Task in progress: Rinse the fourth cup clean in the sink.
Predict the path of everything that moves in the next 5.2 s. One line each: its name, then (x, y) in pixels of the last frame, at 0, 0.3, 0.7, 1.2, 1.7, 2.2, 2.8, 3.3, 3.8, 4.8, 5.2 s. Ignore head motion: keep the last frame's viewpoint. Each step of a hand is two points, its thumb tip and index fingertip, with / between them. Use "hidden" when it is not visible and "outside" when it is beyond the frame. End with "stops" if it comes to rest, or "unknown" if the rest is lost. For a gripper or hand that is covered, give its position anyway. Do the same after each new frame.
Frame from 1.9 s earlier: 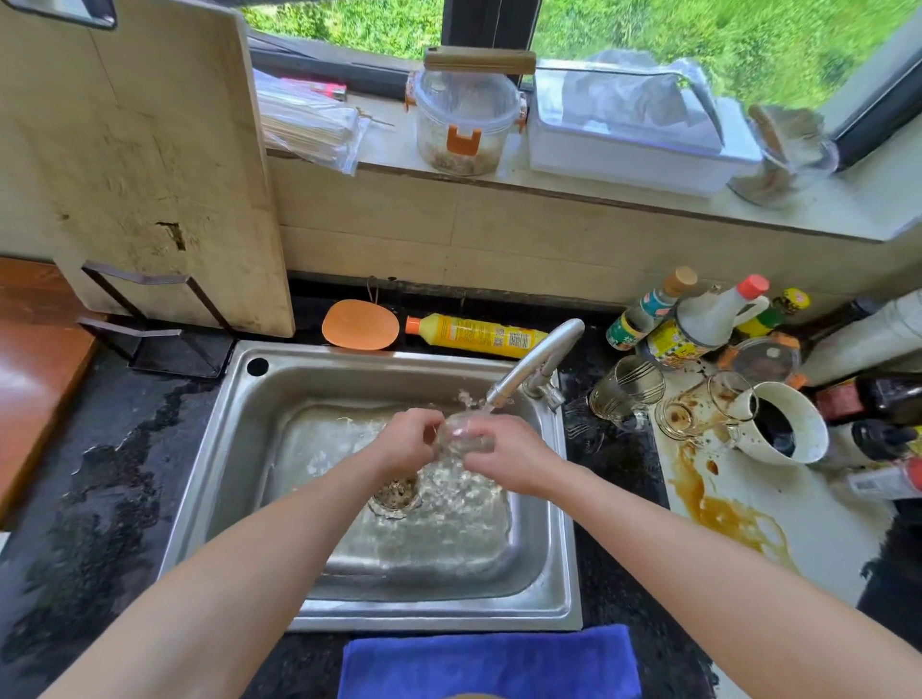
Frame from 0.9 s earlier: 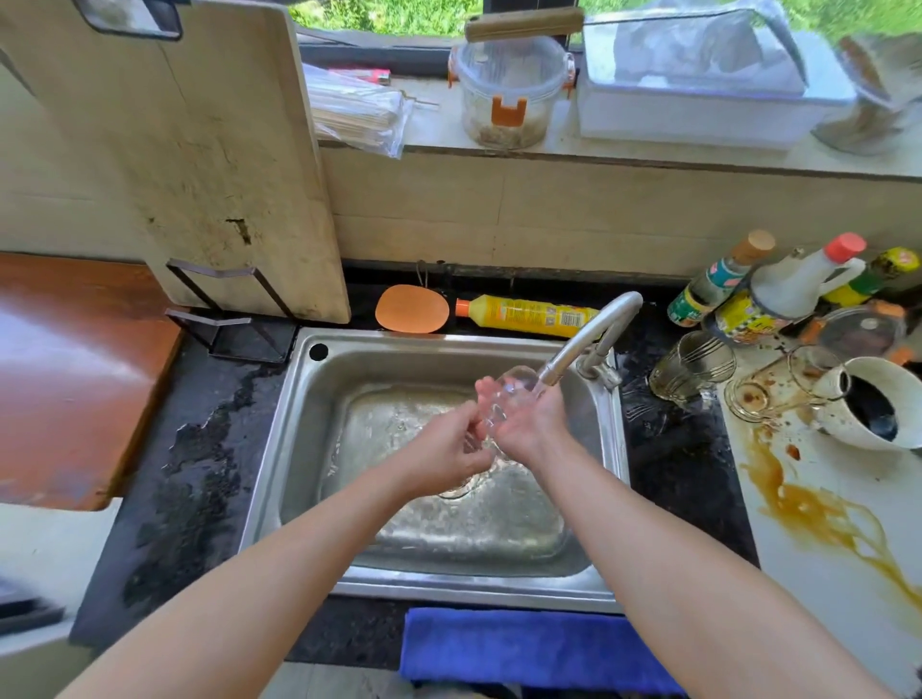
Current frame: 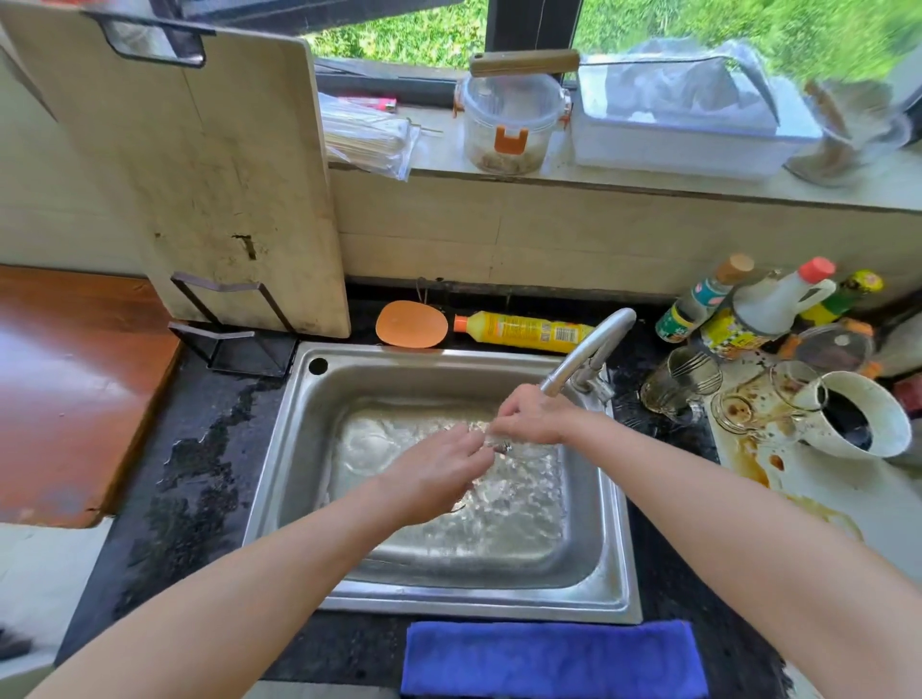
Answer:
small clear stemmed glass: (498, 437) (494, 419) (524, 423) (575, 406) (553, 427) (570, 418) (528, 420) (507, 416) (535, 425) (534, 419) (510, 435)
left hand: (457, 484)/(468, 473) (471, 454)/(468, 445) (508, 436)/(510, 425) (552, 421)/(536, 435) (546, 410)/(546, 413) (571, 402)/(579, 396) (492, 435)/(500, 437) (475, 447)/(483, 450) (502, 424)/(501, 426) (518, 410)/(526, 409) (504, 414)/(499, 429)
right hand: (489, 424)/(507, 443) (513, 379)/(502, 383) (530, 413)/(532, 397) (569, 390)/(580, 375) (582, 404)/(570, 429) (583, 430)/(573, 453) (538, 385)/(543, 388) (494, 404)/(506, 378) (543, 401)/(543, 404) (547, 416)/(540, 418) (558, 419)/(550, 425)

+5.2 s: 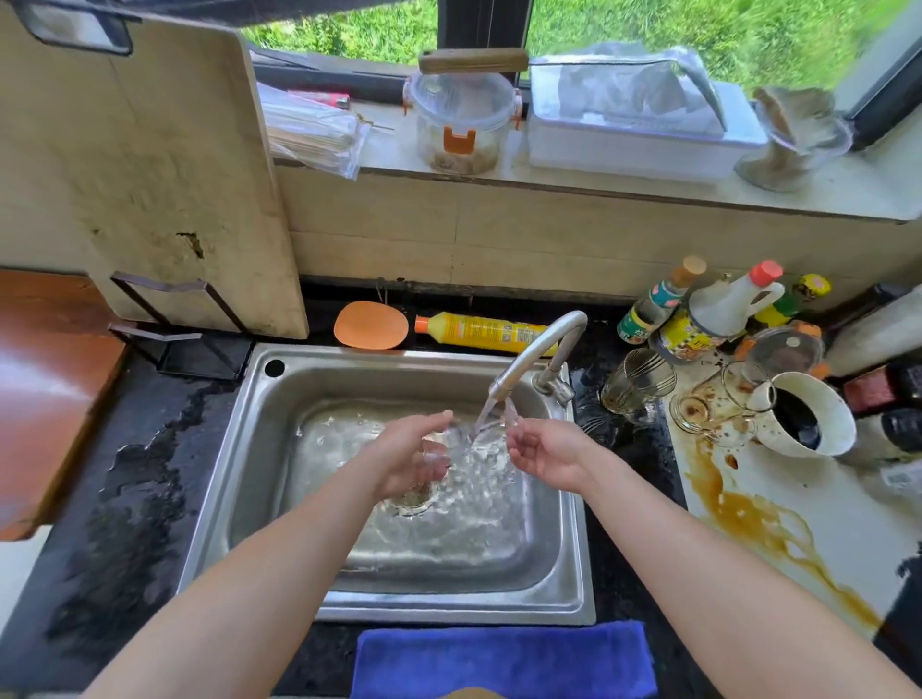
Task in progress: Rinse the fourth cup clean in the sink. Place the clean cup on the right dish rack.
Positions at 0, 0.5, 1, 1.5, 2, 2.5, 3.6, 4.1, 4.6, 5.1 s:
small clear stemmed glass: (464, 438) (499, 431) (504, 428) (501, 427) (465, 439) (433, 442) (434, 423) (547, 426) outside outside
left hand: (457, 418)/(454, 432) (514, 436)/(502, 410) (500, 405)/(489, 414) (507, 464)/(500, 420) (471, 471)/(460, 436) (431, 483)/(428, 433) (405, 394)/(408, 417) (510, 414)/(498, 422) (848, 540)/(839, 513) outside
right hand: (513, 422)/(504, 428) (487, 431)/(481, 436) (518, 428)/(510, 423) (523, 414)/(514, 402) (513, 374)/(484, 382) (441, 391)/(448, 406) (456, 410)/(460, 408) (539, 437)/(555, 416) outside outside

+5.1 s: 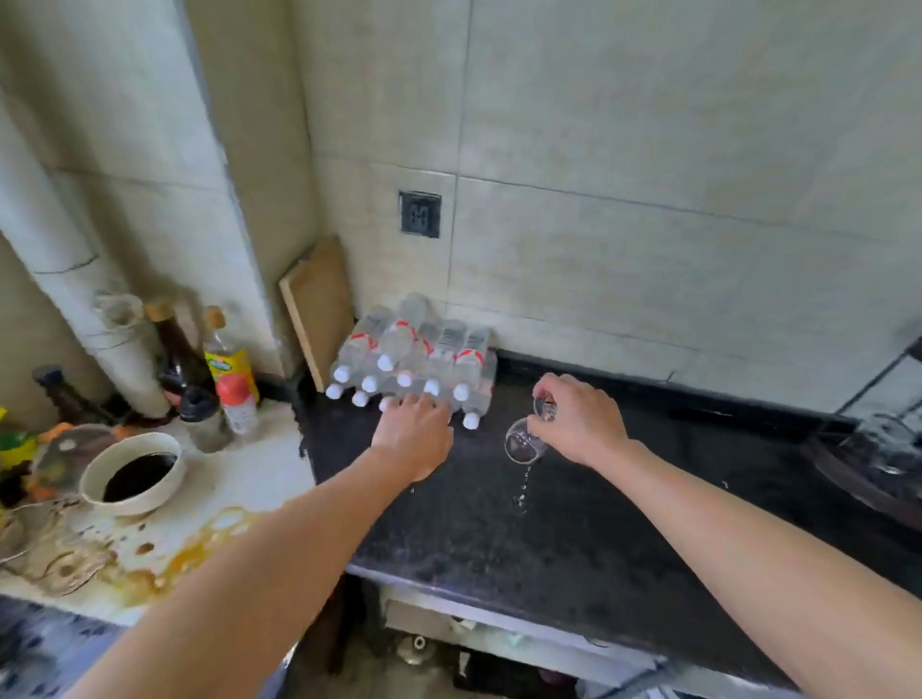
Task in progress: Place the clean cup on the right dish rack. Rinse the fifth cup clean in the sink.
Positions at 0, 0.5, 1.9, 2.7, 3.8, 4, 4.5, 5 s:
small clear stemmed glass: (533, 428) (768, 457) outside outside hidden hidden hidden hidden
left hand: (449, 423)/(439, 406) (676, 421)/(663, 411) (887, 492)/(864, 467) (872, 474)/(847, 461) (456, 488)/(426, 480) (363, 525)/(325, 518) outside outside
right hand: (528, 415)/(535, 397) (766, 444)/(775, 432) outside outside/(921, 446) (503, 454)/(487, 427) (410, 474)/(397, 448) (165, 574)/(153, 548) outside

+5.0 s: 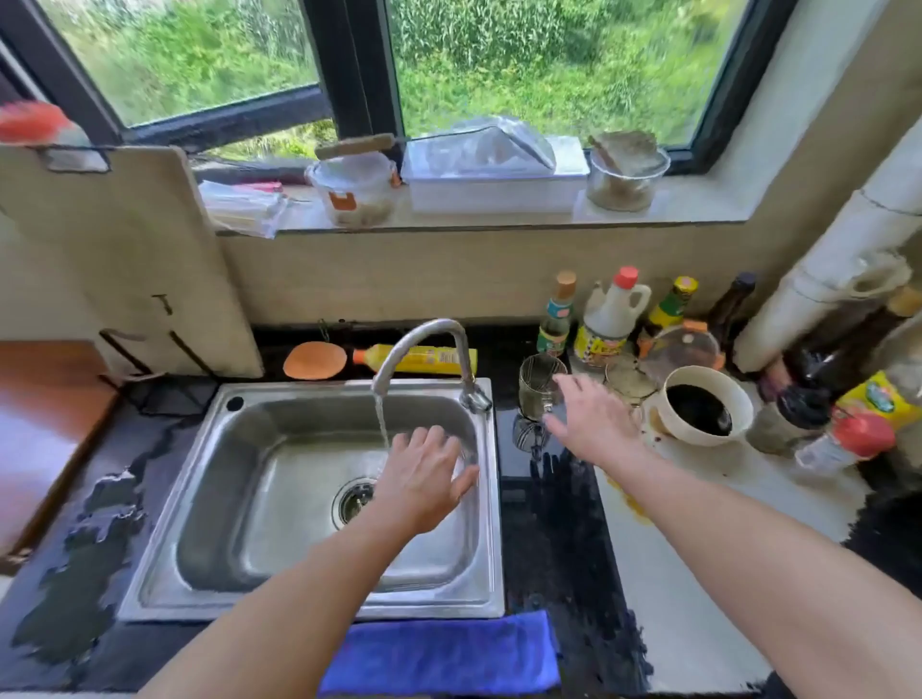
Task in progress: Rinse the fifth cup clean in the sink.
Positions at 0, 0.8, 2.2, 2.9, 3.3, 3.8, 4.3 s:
ribbed clear glass mug: (540, 388) (489, 410) (365, 450) (377, 428) (370, 419) (374, 420) (375, 428)
left hand: (474, 462)/(450, 452) (425, 477)/(408, 467) (337, 425)/(333, 437) (362, 466)/(357, 415) (359, 452)/(351, 406) (364, 453)/(359, 401) (358, 459)/(362, 416)
right hand: (545, 410)/(557, 372) (475, 415)/(491, 365) (355, 405)/(363, 418) (390, 430)/(386, 441) (378, 418)/(380, 426) (380, 407)/(379, 419) (376, 407)/(378, 416)

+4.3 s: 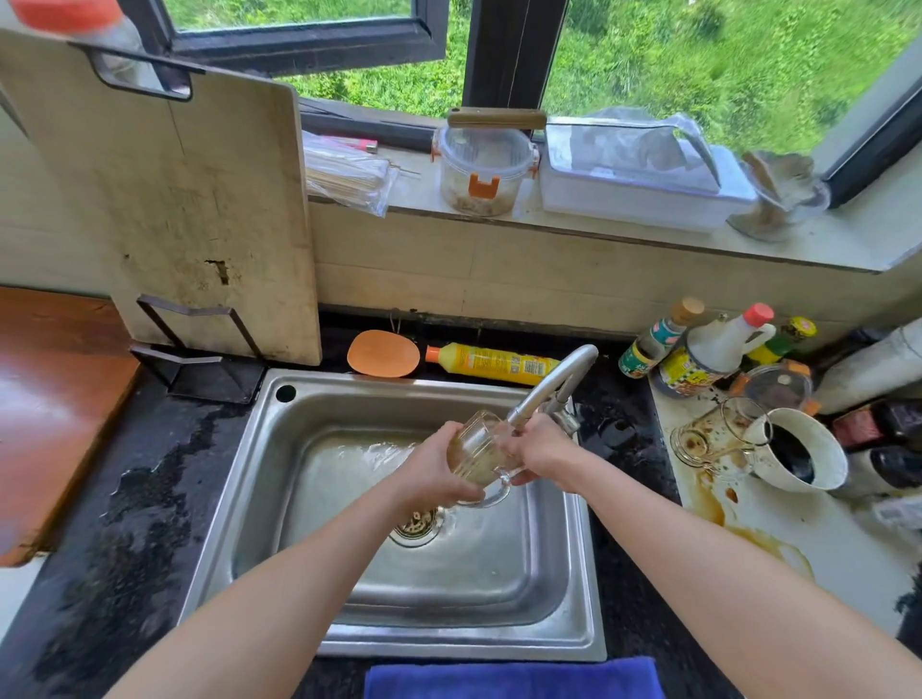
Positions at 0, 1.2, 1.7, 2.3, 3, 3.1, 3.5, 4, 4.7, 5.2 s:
ribbed clear glass mug: (483, 453) (480, 449) (486, 451) (474, 452) (513, 440) (507, 437) (487, 441) (484, 446) (478, 443) (488, 433)
left hand: (483, 496)/(477, 442) (482, 499)/(474, 433) (485, 495)/(473, 425) (474, 483)/(461, 430) (503, 478)/(496, 419) (495, 494)/(489, 406) (483, 481)/(484, 417) (494, 444)/(467, 423) (475, 495)/(466, 432) (471, 467)/(462, 418)
right hand: (494, 433)/(495, 444) (508, 453)/(509, 460) (519, 454)/(504, 469) (487, 448)/(484, 449) (546, 433)/(534, 430) (539, 437)/(532, 443) (508, 436)/(500, 434) (514, 449)/(503, 457) (486, 444)/(478, 450) (499, 462)/(497, 464)

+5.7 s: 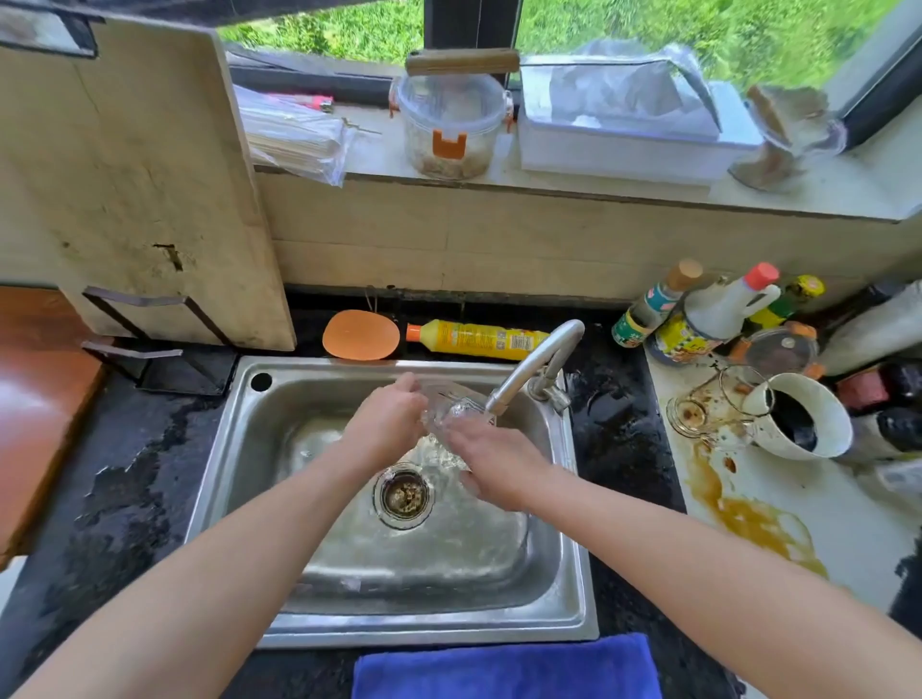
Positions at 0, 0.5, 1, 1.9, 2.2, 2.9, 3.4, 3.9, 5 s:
ribbed clear glass mug: (455, 414) (453, 419) (464, 421) (443, 446) (447, 439) (444, 432) (439, 428) (432, 447) (516, 439)
left hand: (425, 420)/(417, 422) (426, 431)/(423, 426) (426, 464)/(426, 406) (417, 473)/(437, 420) (421, 478)/(440, 415) (424, 467)/(430, 415) (417, 473)/(422, 422) (404, 491)/(417, 442) (485, 391)/(508, 400)
right hand: (467, 461)/(436, 419) (465, 461)/(439, 422) (444, 449)/(442, 452) (462, 495)/(440, 462) (442, 477)/(434, 461) (467, 482)/(436, 459) (463, 469)/(435, 420) (470, 443)/(456, 440) (536, 425)/(530, 446)

